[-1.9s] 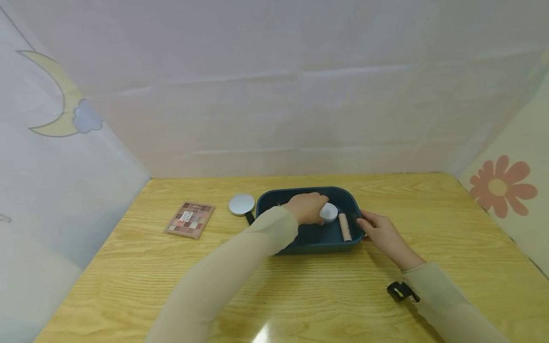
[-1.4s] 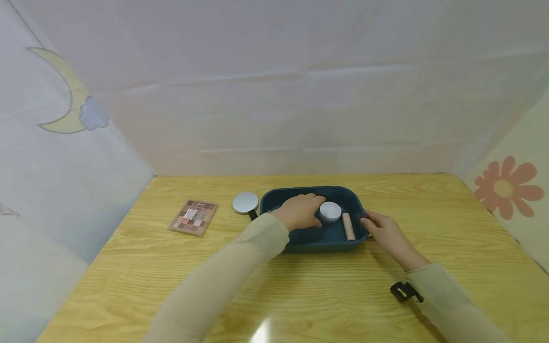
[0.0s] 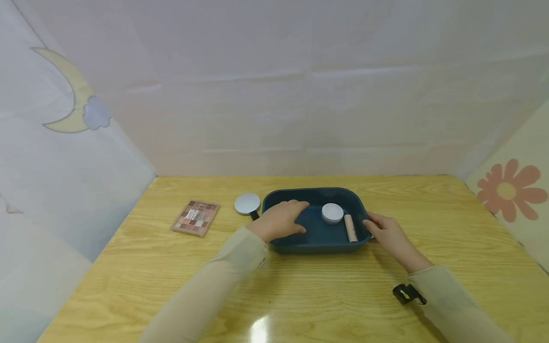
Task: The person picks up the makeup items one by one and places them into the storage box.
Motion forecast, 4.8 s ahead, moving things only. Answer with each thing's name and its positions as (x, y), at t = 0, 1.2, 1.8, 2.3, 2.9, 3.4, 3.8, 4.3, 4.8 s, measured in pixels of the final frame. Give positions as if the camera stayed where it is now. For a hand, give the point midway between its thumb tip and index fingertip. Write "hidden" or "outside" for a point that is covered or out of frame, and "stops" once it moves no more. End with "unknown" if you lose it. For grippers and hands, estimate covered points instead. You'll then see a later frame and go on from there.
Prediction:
left hand: (314, 218) (293, 214) (274, 209) (262, 209) (255, 212) (255, 211) (253, 209) stops

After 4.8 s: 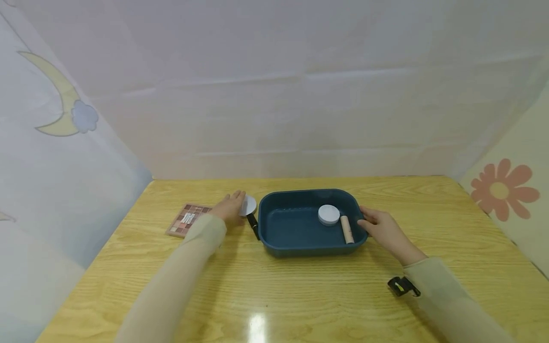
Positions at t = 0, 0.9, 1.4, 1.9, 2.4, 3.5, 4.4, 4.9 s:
left hand: (249, 208) (250, 207) (249, 207) (246, 207) (242, 206) (247, 206) (252, 208) (262, 208)

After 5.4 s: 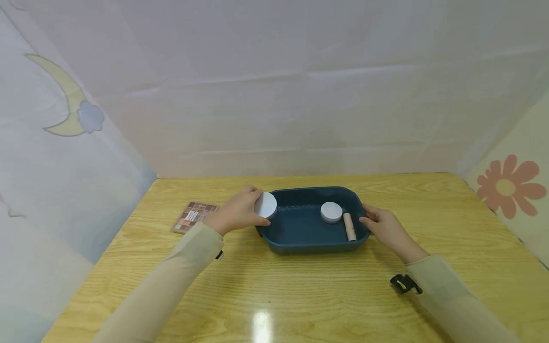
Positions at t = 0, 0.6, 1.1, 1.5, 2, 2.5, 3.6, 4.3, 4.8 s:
large round white compact: (265, 205) (276, 209) (291, 212) (307, 220) (317, 222) (323, 227) (326, 229) stops
left hand: (272, 208) (284, 212) (299, 215) (314, 221) (323, 226) (327, 231) (330, 231) stops

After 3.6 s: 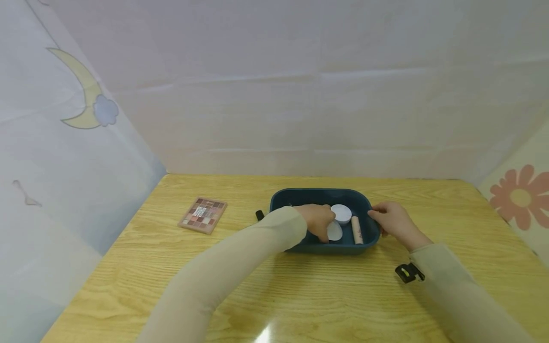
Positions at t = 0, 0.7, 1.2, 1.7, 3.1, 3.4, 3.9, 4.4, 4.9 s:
left hand: (337, 234) (339, 239) (338, 236) (335, 231) (340, 228) (337, 220) (326, 214) (317, 210) (305, 205)

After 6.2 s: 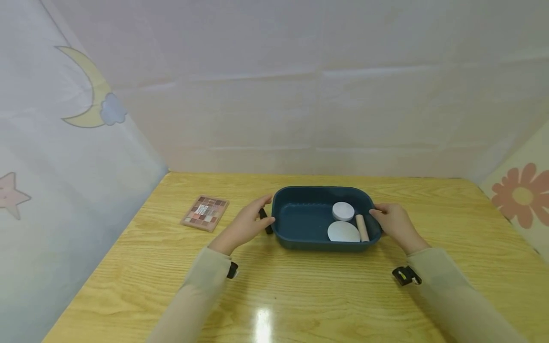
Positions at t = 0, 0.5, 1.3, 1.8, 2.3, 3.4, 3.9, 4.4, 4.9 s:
left hand: (279, 206) (271, 209) (252, 213) (241, 213) (235, 214) (216, 213) (211, 212) stops

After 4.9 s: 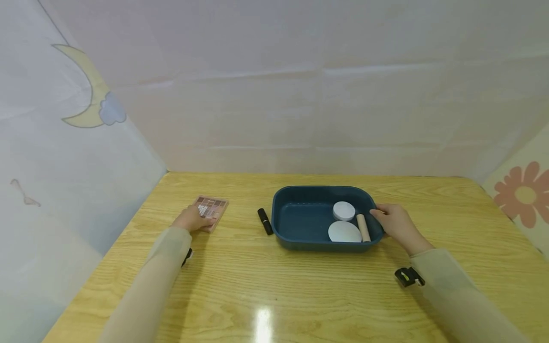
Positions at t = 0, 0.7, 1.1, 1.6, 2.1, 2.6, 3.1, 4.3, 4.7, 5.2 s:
pink eyeshadow palette: (205, 213) (205, 213) (204, 211) (204, 216) (202, 218) (208, 216) (217, 214) (237, 214) (242, 213) (250, 214)
left hand: (211, 215) (209, 218) (204, 216) (193, 211) (189, 215) (195, 213) (203, 211) (223, 209) (228, 207) (237, 208)

